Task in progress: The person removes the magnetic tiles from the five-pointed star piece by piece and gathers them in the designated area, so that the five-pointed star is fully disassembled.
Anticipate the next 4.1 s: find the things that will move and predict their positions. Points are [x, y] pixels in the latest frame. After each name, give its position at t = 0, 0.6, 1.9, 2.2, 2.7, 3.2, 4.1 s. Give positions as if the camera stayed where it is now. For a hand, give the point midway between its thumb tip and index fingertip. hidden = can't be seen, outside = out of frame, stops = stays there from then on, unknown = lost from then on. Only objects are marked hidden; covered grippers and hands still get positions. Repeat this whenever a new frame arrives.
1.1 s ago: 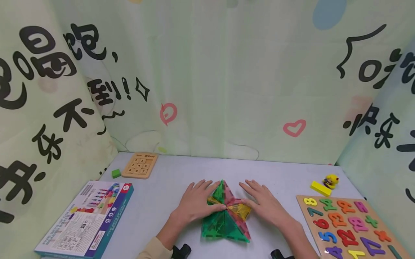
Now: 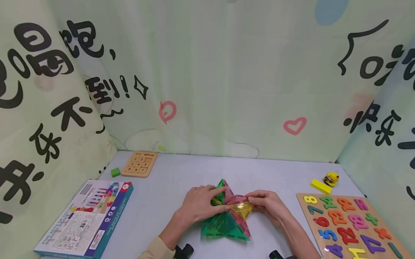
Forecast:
pink long triangle tile: [237, 199] [240, 196] [268, 179] stops
yellow long triangle tile: [242, 209] [242, 209] [242, 209] [242, 209] [240, 210] [240, 209] [268, 191]
left hand: [234, 194] [237, 201] [235, 205] [235, 204] [234, 205] [234, 204] [233, 208]
right hand: [251, 194] [255, 193] [280, 175] [267, 184] [249, 203] [250, 202] [280, 187]

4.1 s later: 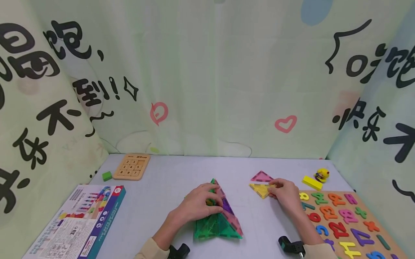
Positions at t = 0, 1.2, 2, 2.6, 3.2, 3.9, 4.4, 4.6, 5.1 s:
purple triangle tile: [226, 206] [226, 206] [225, 205] [224, 202] [262, 209] stops
pink long triangle tile: [233, 222] [233, 222] [233, 222] [233, 222] [233, 222] [230, 220] [226, 214] [227, 213] [235, 180]
left hand: [227, 207] [227, 207] [222, 202] [221, 202] [223, 203] [224, 208] [222, 207] stops
right hand: [273, 185] [237, 214] [236, 205] [235, 199] [273, 201] [238, 213] [236, 207] [236, 205] [243, 176]

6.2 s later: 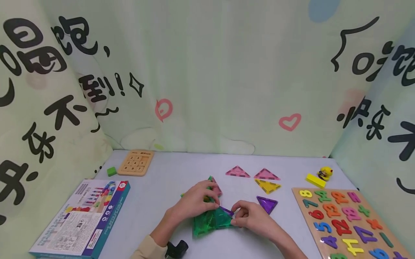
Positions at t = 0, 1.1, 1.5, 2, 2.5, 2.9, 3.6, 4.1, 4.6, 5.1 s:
green long triangle tile: [223, 219] [227, 212] [234, 189] [237, 185] stops
purple triangle tile: [226, 211] [226, 211] [226, 211] [226, 211] [217, 218] [217, 217] [234, 205] [235, 204] [236, 200] [236, 200]
green long triangle tile: [207, 224] [207, 224] [207, 224] [207, 224] [207, 224] [207, 224] [204, 226] [209, 223] [208, 224] [210, 210]
pink long triangle tile: [217, 189] [217, 189] [217, 189] [217, 189] [217, 189] [217, 189] [209, 192] [208, 193] [206, 193] hidden
left hand: [224, 204] [224, 208] [223, 208] [218, 205] [217, 205] [217, 205] [213, 210] [213, 210] [213, 209] [211, 204]
right hand: [237, 213] [241, 208] [248, 187] [248, 177] [223, 207] [226, 206] [244, 197] [236, 198] [217, 214] [219, 203]

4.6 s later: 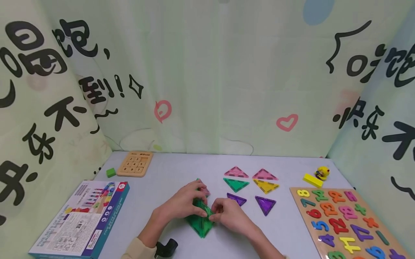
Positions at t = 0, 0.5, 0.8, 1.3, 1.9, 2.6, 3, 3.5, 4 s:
green long triangle tile: [207, 223] [209, 210] [209, 205] [212, 178] [207, 173] stops
green long triangle tile: [196, 223] [203, 220] [205, 215] [203, 216] [203, 216] [203, 215] [202, 210] [209, 184] [208, 185]
left hand: [212, 209] [210, 204] [208, 202] [207, 203] [207, 203] [208, 203] [206, 207] [204, 204] [203, 204]
right hand: [216, 214] [218, 203] [217, 196] [217, 170] [214, 177] [214, 214] [217, 209] [221, 183] [217, 181]

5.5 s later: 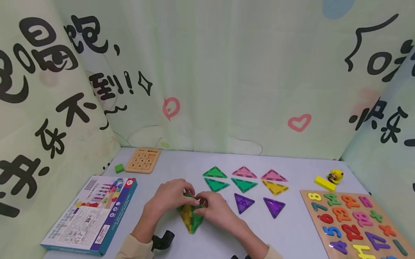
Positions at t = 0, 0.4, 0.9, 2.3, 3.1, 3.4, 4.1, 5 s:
pink long triangle tile: hidden [186, 196] hidden [186, 172] stops
small green triangle tile: hidden [178, 212] [178, 212] [178, 212] [178, 212] [179, 213] [180, 203] [185, 205]
green long triangle tile: hidden hidden [186, 206] [186, 206] [186, 206] [186, 206] [187, 198] [191, 200]
yellow long triangle tile: [187, 217] [188, 219] [191, 222] stops
green long triangle tile: [196, 220] [198, 224] [202, 225] [204, 228] [205, 225] [205, 225] [205, 226] [202, 226]
left hand: [202, 198] [194, 197] [191, 199] [204, 168] [192, 196] [191, 201] [190, 192] [194, 195]

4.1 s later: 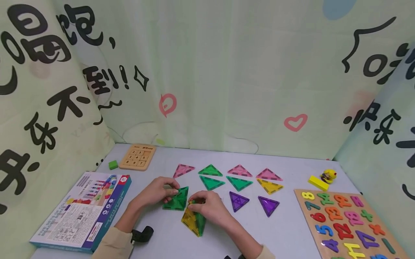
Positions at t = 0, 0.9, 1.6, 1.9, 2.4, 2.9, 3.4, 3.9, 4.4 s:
small green triangle tile: [175, 201] [180, 203] [187, 186] stops
green long triangle tile: [183, 196] [187, 198] [184, 204] [184, 204] [179, 202] stops
yellow long triangle tile: [190, 221] [187, 220] [189, 220] [189, 219] [188, 220] [189, 220] [192, 223] [190, 221] [153, 184]
left hand: [185, 190] [190, 193] [190, 180] [192, 196] [184, 198] [186, 197] [201, 210] [200, 207] [166, 175]
right hand: [195, 202] [193, 198] [195, 199] [194, 198] [195, 200] [198, 206] [202, 207] stops

